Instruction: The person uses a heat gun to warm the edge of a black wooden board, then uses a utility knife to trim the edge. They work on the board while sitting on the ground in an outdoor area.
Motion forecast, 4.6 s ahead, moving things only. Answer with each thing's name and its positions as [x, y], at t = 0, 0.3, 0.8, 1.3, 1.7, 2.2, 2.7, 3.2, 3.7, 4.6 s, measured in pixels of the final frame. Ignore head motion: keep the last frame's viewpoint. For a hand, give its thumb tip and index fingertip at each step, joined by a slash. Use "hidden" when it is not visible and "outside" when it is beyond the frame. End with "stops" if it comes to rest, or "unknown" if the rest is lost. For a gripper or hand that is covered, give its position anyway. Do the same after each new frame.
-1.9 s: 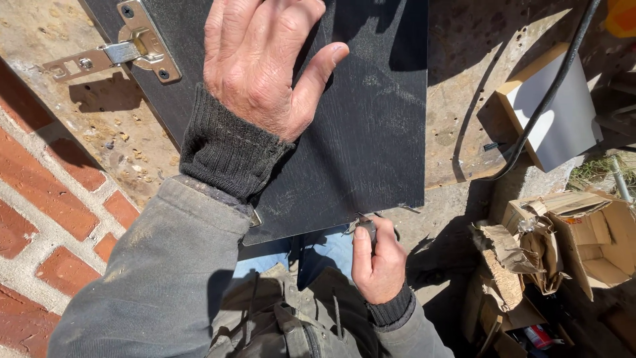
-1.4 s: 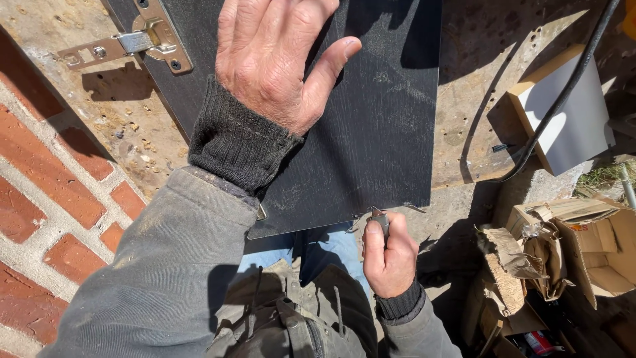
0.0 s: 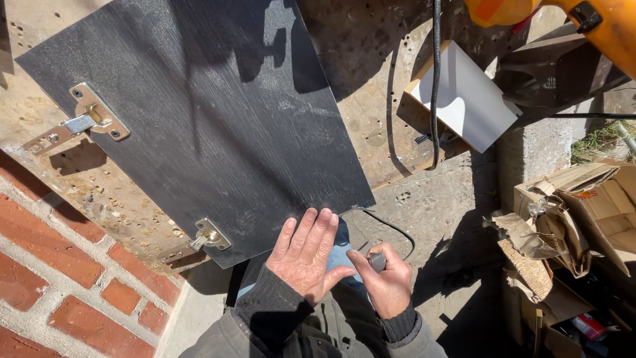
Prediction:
black wooden board with hinges: [209, 114] [205, 114] [233, 120] [221, 121] [231, 112] [217, 100] [200, 201] hidden hidden hidden
gray utility knife: [377, 265] [387, 261] [384, 246] [367, 243] [383, 259] [387, 229] [412, 315] outside outside hidden
left hand: [353, 273]/[332, 219] [384, 273]/[373, 213] [354, 278]/[344, 230] [332, 275]/[308, 230] [278, 268]/[264, 263] [233, 247]/[241, 233] outside/[174, 357] unknown
right hand: [352, 255]/[367, 263] [365, 252]/[375, 256] [369, 245]/[376, 235] [355, 244]/[358, 234] [365, 236]/[377, 226] [388, 189]/[388, 187] [407, 280]/[403, 243] unknown

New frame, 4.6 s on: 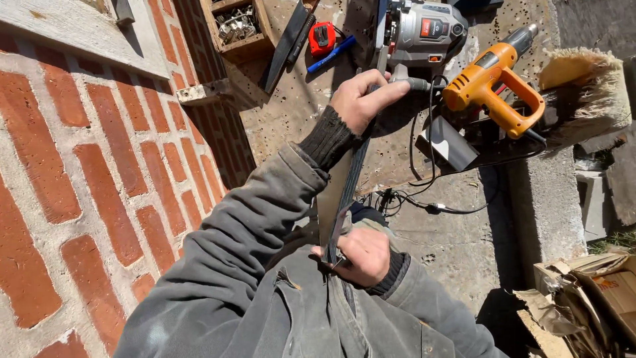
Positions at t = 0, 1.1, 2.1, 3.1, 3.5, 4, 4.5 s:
black wooden board with hinges: [353, 159] [418, 160] [420, 135] [416, 133] [412, 134] [408, 135] [404, 134]
gray utility knife: hidden [359, 205] [428, 229] [387, 209] [385, 206] [381, 207] [380, 203]
left hand: [399, 87]/[386, 100] [345, 163]/[390, 162] [369, 174]/[375, 150] [370, 171]/[374, 146] stops
right hand: [316, 256]/[327, 243] [343, 190]/[357, 187] [440, 227]/[420, 219] [393, 200]/[378, 198] [391, 196]/[376, 199] [386, 195]/[372, 199] [384, 191]/[371, 198]

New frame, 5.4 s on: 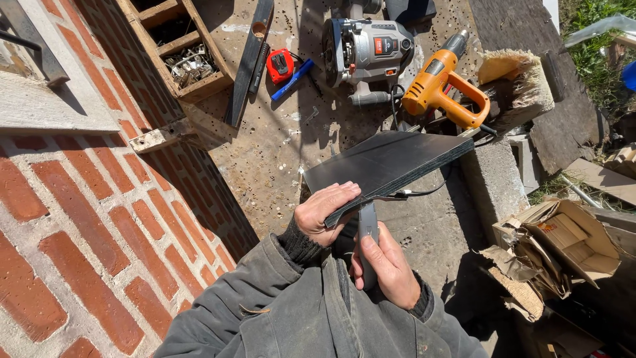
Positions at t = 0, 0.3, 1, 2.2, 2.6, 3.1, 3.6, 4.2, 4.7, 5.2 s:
black wooden board with hinges: [385, 165] [383, 163] [379, 165] [391, 165] [396, 172] [398, 169] [400, 170] [399, 170] [397, 169] [397, 164]
gray utility knife: [368, 243] [362, 244] [355, 248] [378, 261] [407, 258] [389, 247] [385, 246] [384, 250] [379, 250] [386, 240]
left hand: [353, 209]/[354, 189] [353, 212]/[353, 190] [350, 210]/[348, 188] [355, 213]/[351, 191] [363, 218]/[363, 196] [358, 219]/[366, 196] stops
right hand: [368, 238]/[357, 241] [362, 238]/[351, 240] [353, 246]/[340, 242] [376, 273]/[369, 260] [418, 238]/[407, 235] [393, 227]/[384, 223] [389, 226]/[379, 225] [387, 229]/[378, 226] [384, 226]/[373, 227] [389, 221]/[379, 223]

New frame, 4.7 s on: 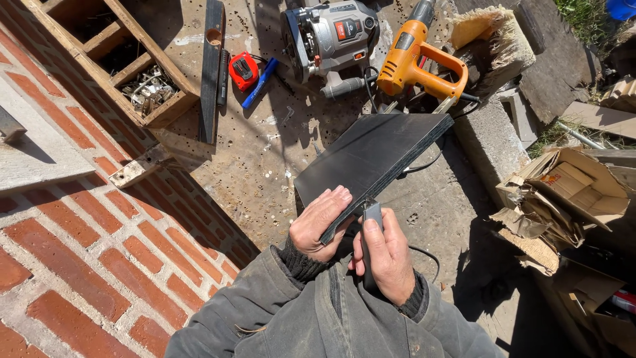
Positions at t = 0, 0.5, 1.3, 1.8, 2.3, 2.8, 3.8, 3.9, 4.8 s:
black wooden board with hinges: [371, 157] [370, 152] [363, 152] [360, 153] [358, 152] [358, 150] [357, 150] stops
gray utility knife: [372, 244] [376, 232] [370, 230] [364, 233] [359, 237] [355, 236] [352, 237] [354, 236] [345, 248]
left hand: [347, 217]/[347, 195] [345, 220]/[347, 195] [342, 219]/[342, 192] [341, 222]/[342, 192] [341, 222]/[339, 190] [339, 222]/[339, 190] [339, 222]/[336, 190] stops
right hand: [371, 219]/[361, 221] [375, 213]/[367, 216] [362, 218]/[358, 217] [356, 224]/[353, 224] [351, 229]/[349, 227] [350, 228]/[349, 226] [346, 237]/[346, 233] [347, 234]/[348, 232] [341, 246]/[341, 240]

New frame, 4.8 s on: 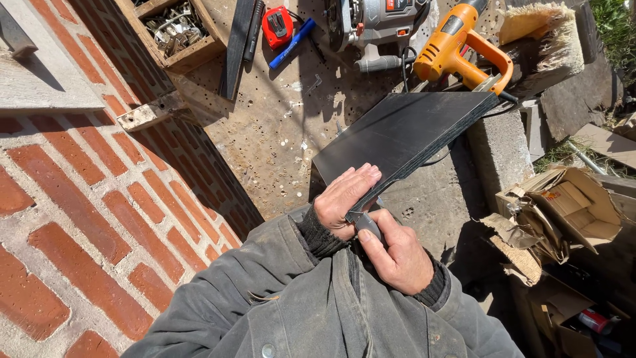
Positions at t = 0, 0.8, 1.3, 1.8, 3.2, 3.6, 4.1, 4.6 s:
gray utility knife: [370, 233] [409, 213] [407, 215] [406, 215] [402, 218] [405, 214] stops
right hand: [366, 230]/[366, 224] [406, 199]/[400, 200] stops

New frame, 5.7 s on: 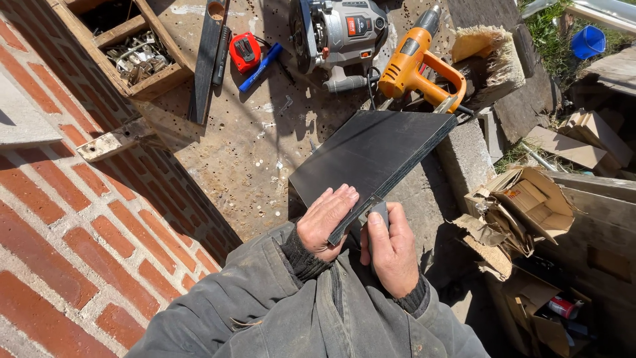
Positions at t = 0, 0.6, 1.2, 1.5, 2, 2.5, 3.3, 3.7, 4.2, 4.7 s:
black wooden board with hinges: [370, 156] [369, 157] [370, 153] [367, 156] [365, 158] [363, 156] [362, 152] [361, 151] stops
gray utility knife: [378, 229] [375, 231] [372, 229] [375, 227] [377, 225] [370, 227] [355, 233] stops
right hand: [373, 216]/[369, 218] [370, 217]/[366, 219] [367, 217]/[365, 219] [367, 216]/[365, 216] [367, 216]/[364, 218] [363, 218]/[362, 220] [351, 229]/[350, 230] stops

